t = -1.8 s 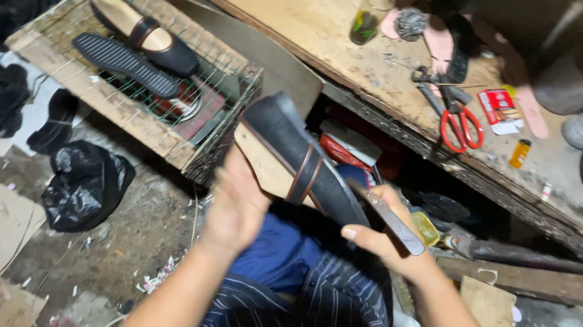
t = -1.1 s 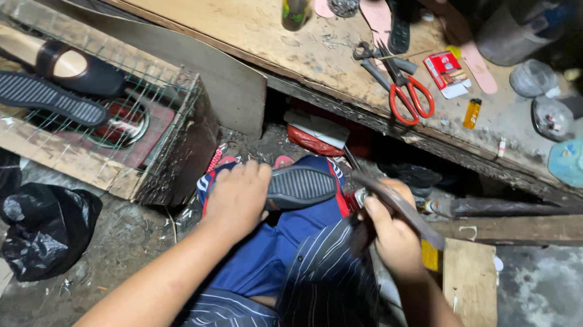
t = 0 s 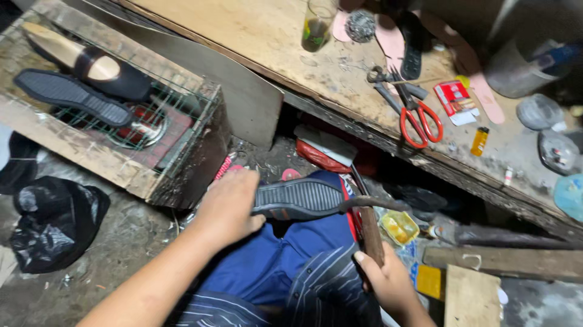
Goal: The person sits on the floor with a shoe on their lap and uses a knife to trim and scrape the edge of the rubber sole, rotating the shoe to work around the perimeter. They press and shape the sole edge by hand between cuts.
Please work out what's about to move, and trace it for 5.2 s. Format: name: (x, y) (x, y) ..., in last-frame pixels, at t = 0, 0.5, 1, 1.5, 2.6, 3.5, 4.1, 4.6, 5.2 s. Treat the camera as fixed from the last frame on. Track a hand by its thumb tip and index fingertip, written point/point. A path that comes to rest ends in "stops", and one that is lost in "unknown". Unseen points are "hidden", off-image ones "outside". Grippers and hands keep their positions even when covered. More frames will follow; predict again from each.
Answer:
black shoe with brown strap on a wooden last: (284, 201) (284, 202) (287, 200) (289, 200) (273, 247) (268, 229) (264, 227) stops
cobbler's hammer with long curved metal head: (370, 227) (308, 207) (350, 213) (436, 252) (360, 246) (370, 259) (332, 268) (329, 260) (313, 244)
left hand: (258, 218)/(252, 187) (259, 223)/(249, 190) (261, 221)/(250, 190) (261, 223)/(252, 192) (246, 218)/(258, 196) (244, 197)/(246, 183) stops
right hand: (361, 258)/(365, 251) (309, 238)/(320, 221) (324, 250)/(335, 227) (330, 258)/(326, 239) (337, 252)/(331, 240) (349, 259)/(359, 234) (315, 263)/(312, 237) (313, 259)/(308, 234) (294, 245)/(288, 221)

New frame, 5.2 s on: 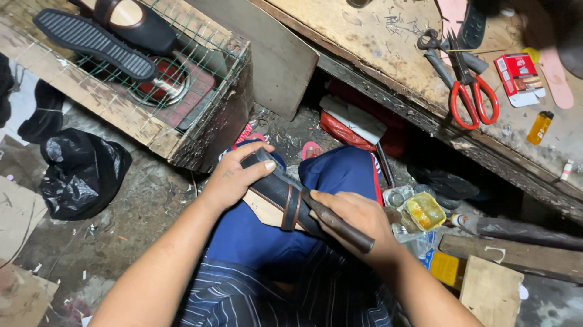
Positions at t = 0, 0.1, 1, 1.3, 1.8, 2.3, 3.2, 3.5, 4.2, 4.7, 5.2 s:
black shoe with brown strap on a wooden last: (287, 200) (286, 200) (282, 207) (285, 206) (283, 208) (281, 205) (286, 221) (302, 229) (276, 203) (275, 187) (281, 200)
cobbler's hammer with long curved metal head: (339, 224) (348, 234) (314, 213) (318, 213) (313, 205) (312, 209) (328, 208) (335, 197) (348, 247) (356, 247) (378, 244)
left hand: (271, 168)/(273, 155) (272, 168)/(275, 155) (277, 152)/(289, 165) (280, 155)/(292, 168) (278, 156)/(289, 170) (277, 157)/(291, 168) (274, 188)/(289, 177) (313, 243)/(308, 193) (291, 224)/(290, 172) (286, 208)/(295, 159) (293, 220)/(293, 174)
right hand: (319, 223)/(315, 198) (323, 228)/(320, 202) (296, 201)/(294, 177) (296, 200)/(298, 178) (298, 202)/(299, 181) (296, 204)/(295, 182) (302, 204)/(311, 168) (311, 201)/(313, 172) (323, 247)/(335, 208) (328, 239)/(329, 205) (327, 240)/(325, 207)

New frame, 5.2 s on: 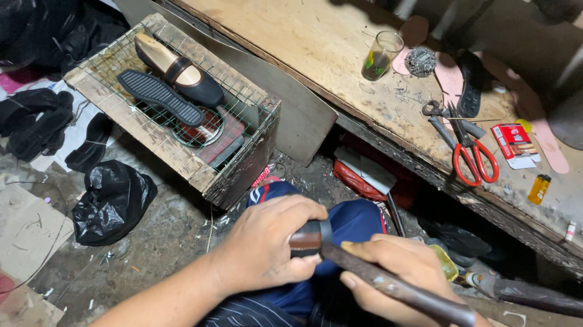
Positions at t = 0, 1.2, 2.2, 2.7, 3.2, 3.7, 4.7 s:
black shoe with brown strap on a wooden last: (307, 239) (321, 266) (308, 260) (309, 259) stops
cobbler's hammer with long curved metal head: (392, 286) (404, 308) (373, 317) outside outside (383, 322) (357, 278)
left hand: (316, 259)/(319, 217) (307, 205)/(287, 195) (309, 210)/(287, 195) (309, 208)/(288, 193) (310, 206)/(291, 194) stops
right hand: (345, 280)/(345, 249) (373, 301)/(375, 275) (348, 304)/(355, 284) (353, 315)/(359, 290) (352, 317)/(358, 293) (357, 318)/(376, 285) (339, 268)/(354, 244)

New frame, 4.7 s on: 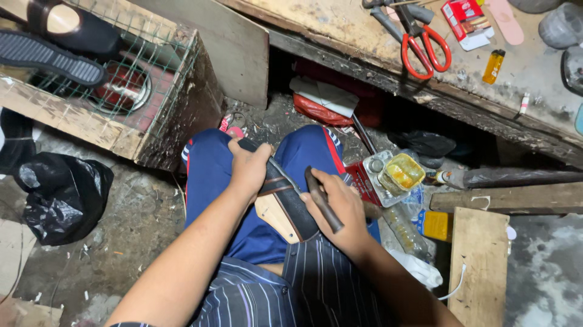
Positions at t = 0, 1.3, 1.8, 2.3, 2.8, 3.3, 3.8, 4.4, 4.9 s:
black shoe with brown strap on a wooden last: (281, 195) (281, 204) (283, 200) (282, 202) (281, 203) (282, 201) (282, 200) (235, 206) (238, 205)
cobbler's hammer with long curved metal head: (324, 204) (368, 254) (324, 197) (345, 234) (334, 219) (372, 254) (326, 200) (292, 226) (288, 220)
left hand: (269, 145)/(243, 135) (262, 153)/(234, 145) (268, 153)/(238, 143) (268, 153)/(237, 144) (267, 155)/(237, 145) (264, 155)/(237, 146) (267, 151)/(236, 140) (226, 162)/(190, 146) (230, 163)/(191, 145)
right hand: (305, 199)/(316, 172) (337, 239)/(353, 238) (302, 198)/(314, 188) (320, 232)/(328, 232) (311, 219)/(313, 217) (346, 243)/(344, 230) (304, 197)/(317, 196) (262, 225)/(274, 221) (262, 220)/(275, 218)

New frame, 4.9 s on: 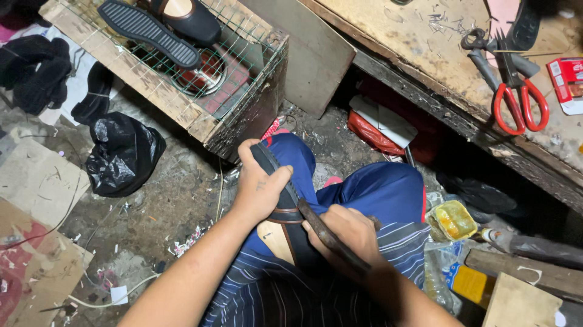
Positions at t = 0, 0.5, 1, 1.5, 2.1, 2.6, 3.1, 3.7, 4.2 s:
black shoe with brown strap on a wooden last: (284, 211) (284, 209) (284, 214) (286, 213) (285, 212) (288, 212) (291, 213) (294, 219) (298, 221)
cobbler's hammer with long curved metal head: (333, 241) (337, 251) (346, 249) (330, 222) (332, 223) (327, 188) (314, 164) (356, 253) (366, 238)
left hand: (288, 169)/(256, 142) (287, 166)/(253, 138) (283, 161)/(261, 143) (282, 155)/(271, 142) (269, 148)/(275, 146) (274, 139)/(287, 155) (278, 136)/(288, 148) (276, 135)/(295, 163) (285, 135)/(302, 164)
right hand: (308, 234)/(321, 235) (313, 244)/(329, 245) (318, 245)/(333, 244) (301, 212)/(310, 211) (301, 212)/(307, 208) (300, 187)/(313, 194) (290, 161)/(302, 164) (323, 235)/(335, 241) (328, 218)/(342, 223)

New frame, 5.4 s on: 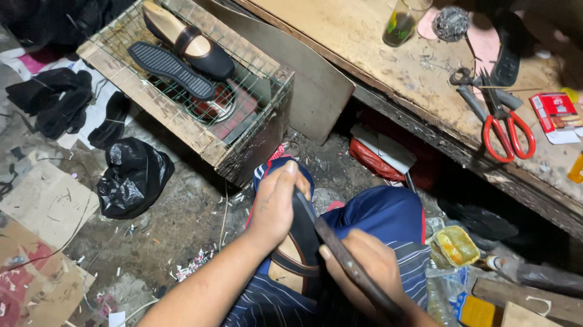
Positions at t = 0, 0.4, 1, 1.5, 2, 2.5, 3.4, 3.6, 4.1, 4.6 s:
black shoe with brown strap on a wooden last: (300, 243) (303, 243) (304, 241) (296, 241) (287, 235) (287, 241) (308, 212) (314, 220) (319, 218) (317, 213)
cobbler's hammer with long curved metal head: (355, 271) (363, 215) (359, 192) (336, 227) (336, 249) (325, 245) (366, 272) (365, 274) (361, 268) (370, 250)
left hand: (289, 166)/(302, 191) (290, 159)/(305, 184) (290, 161)/(305, 183) (285, 161)/(298, 183) (277, 164)/(284, 181) (272, 171)/(273, 177) (290, 162)/(308, 159) (305, 168)/(317, 168) (314, 164)/(319, 164) (301, 166)/(308, 162)
right hand: (325, 253)/(337, 259) (332, 216)/(337, 206) (325, 180)/(331, 184) (306, 219)/(317, 222) (307, 237)/(320, 241) (304, 244)/(315, 236) (335, 264)/(352, 261) (333, 262)/(353, 267) (329, 250)/(350, 254) (330, 239)/(341, 216)

